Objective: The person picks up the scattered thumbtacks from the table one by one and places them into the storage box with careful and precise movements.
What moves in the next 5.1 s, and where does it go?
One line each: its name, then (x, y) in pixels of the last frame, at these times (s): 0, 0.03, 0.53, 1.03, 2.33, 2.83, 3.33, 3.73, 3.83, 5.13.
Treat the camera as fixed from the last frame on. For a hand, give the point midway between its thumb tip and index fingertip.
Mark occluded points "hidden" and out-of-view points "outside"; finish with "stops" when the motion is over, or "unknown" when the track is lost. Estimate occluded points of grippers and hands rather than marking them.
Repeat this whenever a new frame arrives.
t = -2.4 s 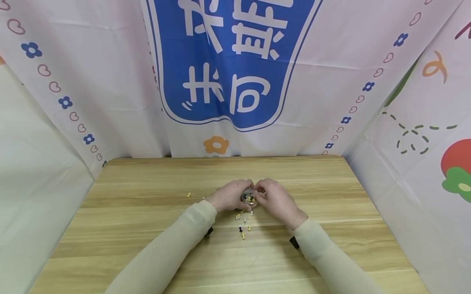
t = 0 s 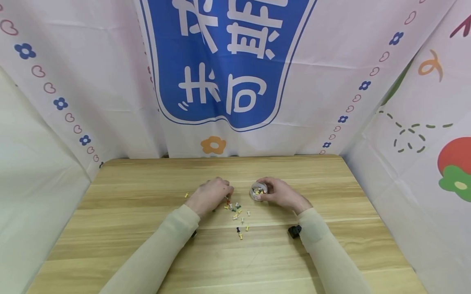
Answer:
left hand: (221, 197) (221, 197) (223, 197) (235, 191) (247, 187) (228, 191) (221, 200) (220, 200) (220, 200) (247, 188)

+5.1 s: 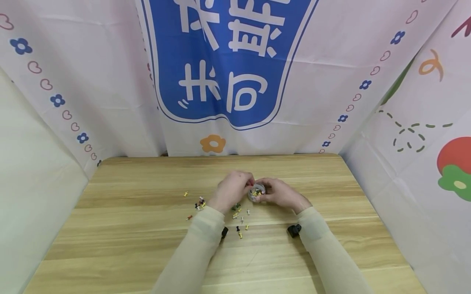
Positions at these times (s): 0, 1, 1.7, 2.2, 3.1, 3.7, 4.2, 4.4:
left hand: (247, 187) (236, 197) (231, 202) (231, 202) (236, 191) (247, 188) stops

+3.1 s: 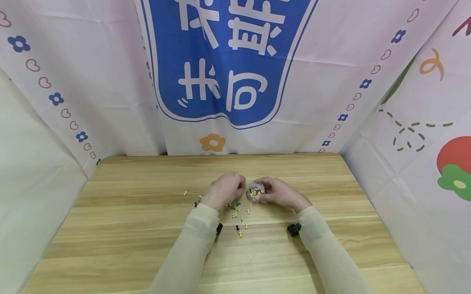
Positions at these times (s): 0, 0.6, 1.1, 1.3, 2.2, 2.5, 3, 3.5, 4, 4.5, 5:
left hand: (235, 190) (247, 187) (248, 190) (248, 189) (245, 208) (245, 207) (244, 208) (241, 205) (241, 198) (246, 195) (249, 194)

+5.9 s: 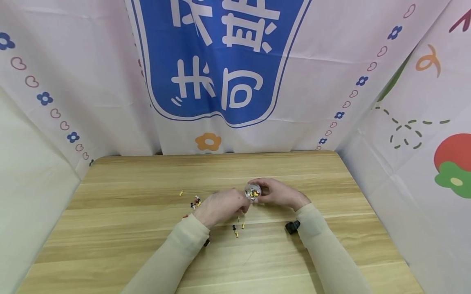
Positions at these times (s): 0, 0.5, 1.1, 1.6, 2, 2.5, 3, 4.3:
left hand: (236, 213) (234, 218) (238, 211) (243, 200) (245, 198) (245, 191) (245, 191) (236, 225)

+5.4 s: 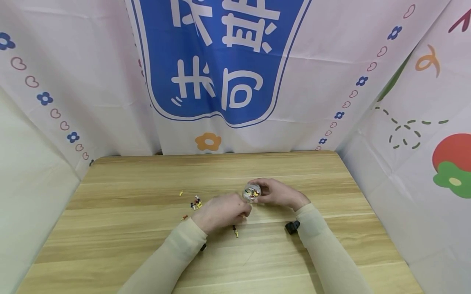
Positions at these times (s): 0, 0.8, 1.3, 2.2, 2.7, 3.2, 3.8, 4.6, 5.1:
left hand: (237, 218) (240, 198) (245, 188) (245, 194) (240, 206) (234, 224) (233, 233) (237, 228) (240, 212)

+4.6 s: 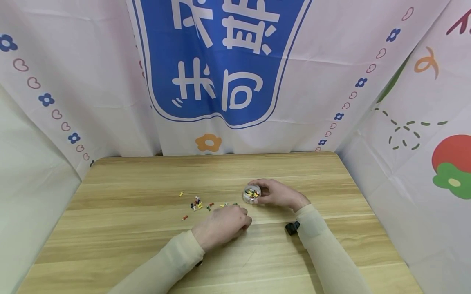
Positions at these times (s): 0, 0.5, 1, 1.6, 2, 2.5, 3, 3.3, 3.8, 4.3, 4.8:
left hand: (237, 229) (240, 213) (244, 197) (245, 190) (243, 190) (238, 205) (232, 221) (229, 226) (228, 228) (234, 222) (238, 207)

